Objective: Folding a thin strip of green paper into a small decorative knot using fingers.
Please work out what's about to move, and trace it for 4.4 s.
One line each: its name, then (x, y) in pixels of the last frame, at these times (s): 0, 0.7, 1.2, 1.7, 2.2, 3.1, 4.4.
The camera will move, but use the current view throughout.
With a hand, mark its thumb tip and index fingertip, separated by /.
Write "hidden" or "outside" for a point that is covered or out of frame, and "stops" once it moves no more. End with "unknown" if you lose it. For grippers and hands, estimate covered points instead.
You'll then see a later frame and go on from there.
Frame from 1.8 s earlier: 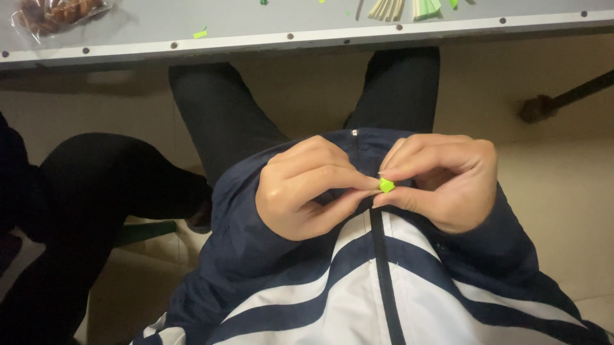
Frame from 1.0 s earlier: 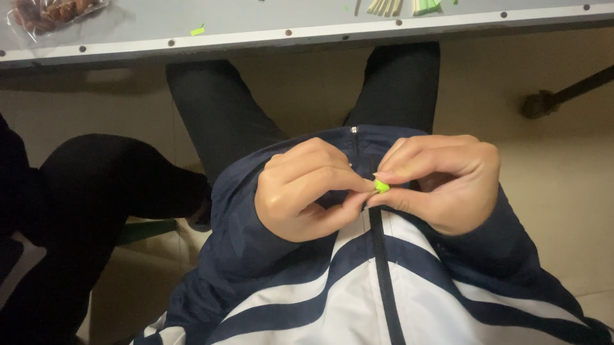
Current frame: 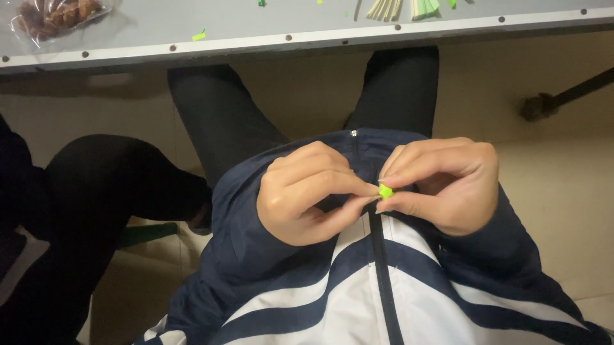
small lime-green paper star: (386, 192) (378, 115) outside outside stops
bundle of green and cream paper strips: (411, 9) (411, 9) (411, 9) (411, 9) outside outside outside
left hand: (373, 189)/(373, 189) (316, 132)/(311, 134) outside outside outside (421, 8)/outside outside
right hand: (376, 215)/(385, 188) (375, 124)/(380, 106) outside outside outside outside outside

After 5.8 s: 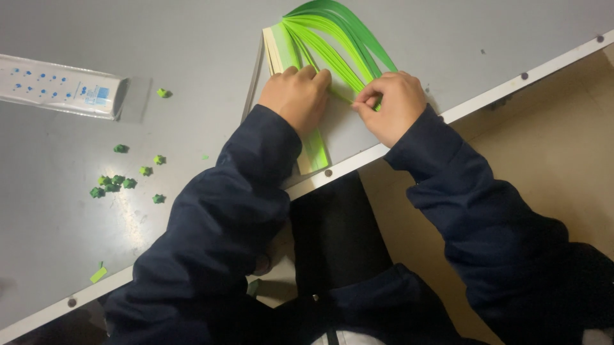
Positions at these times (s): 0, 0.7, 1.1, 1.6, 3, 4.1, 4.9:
bundle of green and cream paper strips: (317, 58) (317, 55) (317, 60) (316, 61) (331, 155) stops
lime-green paper strip: (338, 96) (343, 97) (331, 81) (331, 81) (336, 248) outside (332, 322)
left hand: (318, 91)/(319, 87) (327, 86)/(313, 89) (294, 51)/(278, 25) (287, 46)/(276, 36) (355, 261)/(349, 250) outside outside/(333, 330)
right hand: (362, 106)/(360, 104) (341, 94)/(353, 96) (355, 99)/(355, 107) (349, 106)/(360, 109) (379, 291)/(369, 266) outside (376, 312)/(366, 309)

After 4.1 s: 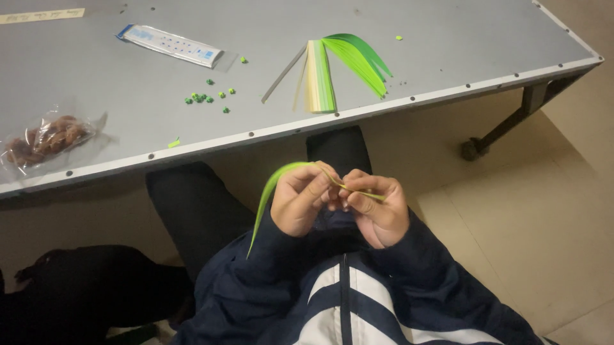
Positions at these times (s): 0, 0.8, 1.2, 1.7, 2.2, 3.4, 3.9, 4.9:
lime-green paper strip: (305, 165) (322, 161) (352, 168) (354, 177) (351, 185) (353, 185) (353, 185) (345, 188)
left hand: (328, 175)/(337, 178) (318, 164)/(322, 163) (348, 186)/(342, 178) (343, 193)/(345, 185) (348, 196)/(344, 194) (335, 188)/(323, 162) (347, 204)/(346, 186) (335, 186)/(333, 192)
right hand: (347, 199)/(346, 186) (355, 168)/(347, 160) (349, 186)/(355, 181) (346, 185)/(361, 170) (338, 203)/(348, 189) (347, 190)/(353, 180) (348, 188)/(354, 178) (339, 190)/(345, 181)

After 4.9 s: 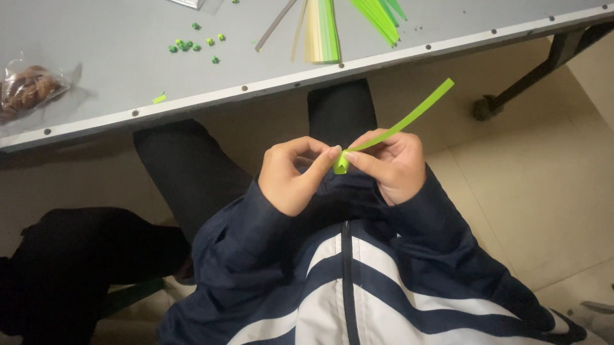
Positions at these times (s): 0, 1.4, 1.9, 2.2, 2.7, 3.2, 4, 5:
lime-green paper strip: (349, 152) (349, 169) (347, 171) (345, 174) (334, 163) (332, 164) (343, 174) (335, 152)
left hand: (339, 148)/(336, 156) (339, 162)/(343, 171) (339, 171)/(338, 171) (340, 173)/(343, 175) (334, 165)/(334, 171) (331, 165)/(332, 173) (340, 176)/(338, 182) (334, 154)/(334, 163)
right hand: (342, 154)/(349, 145) (341, 168)/(350, 161) (339, 167)/(349, 160) (339, 171)/(345, 161) (342, 179)/(342, 152) (338, 171)/(340, 163) (344, 159)/(342, 164) (350, 165)/(349, 170)

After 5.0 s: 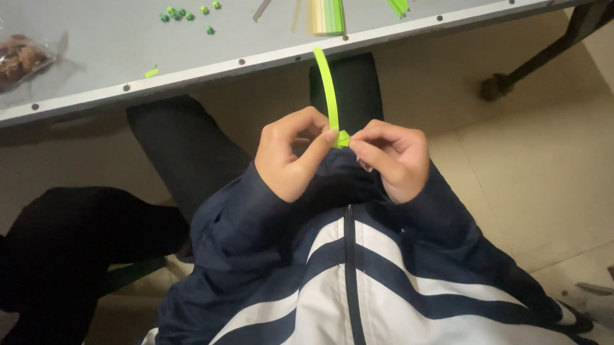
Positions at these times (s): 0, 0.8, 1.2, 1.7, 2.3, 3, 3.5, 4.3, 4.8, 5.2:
lime-green paper strip: (336, 128) (343, 128) (346, 136) (349, 134) (358, 135) (353, 136) (352, 137) (338, 125) stops
left hand: (335, 130)/(335, 140) (339, 127)/(339, 136) (341, 138)/(340, 145) (344, 143)/(342, 148) (349, 150)/(347, 154) (345, 155)/(341, 151) (344, 156)/(339, 154) (340, 135)/(337, 129) (337, 128)/(338, 126) (336, 128)/(336, 125)
right hand: (352, 142)/(351, 148) (353, 140)/(352, 144) (355, 121)/(347, 125) (348, 126)/(352, 134) (366, 113)/(370, 122) (345, 141)/(355, 146) (349, 136)/(360, 143) (342, 144)/(345, 132) stops

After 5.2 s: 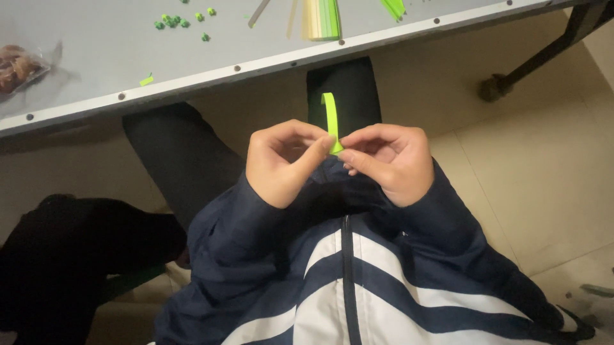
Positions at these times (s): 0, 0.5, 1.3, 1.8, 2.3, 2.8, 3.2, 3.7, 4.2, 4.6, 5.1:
lime-green paper strip: (334, 135) (347, 145) (353, 146) (352, 150) (348, 151) (336, 142) (334, 144) (334, 142) (332, 143) (339, 142) (337, 142)
left hand: (334, 140)/(334, 137) (342, 155)/(339, 137) (345, 157)/(345, 155) (346, 158)/(347, 160) (344, 161)/(344, 161) (338, 148)/(337, 144) (333, 144)/(335, 143) (334, 144)/(335, 141) (344, 153)/(338, 145) (343, 149)/(341, 147) (340, 144)/(340, 142)
right hand: (342, 155)/(343, 143) (348, 143)/(350, 146) (352, 138)/(358, 145) (348, 138)/(354, 147) (347, 138)/(347, 143) (344, 158)/(344, 147) (341, 161)/(342, 151) (343, 159)/(342, 151) (348, 158)/(346, 147) (345, 158)/(346, 155) (344, 162)/(344, 155)

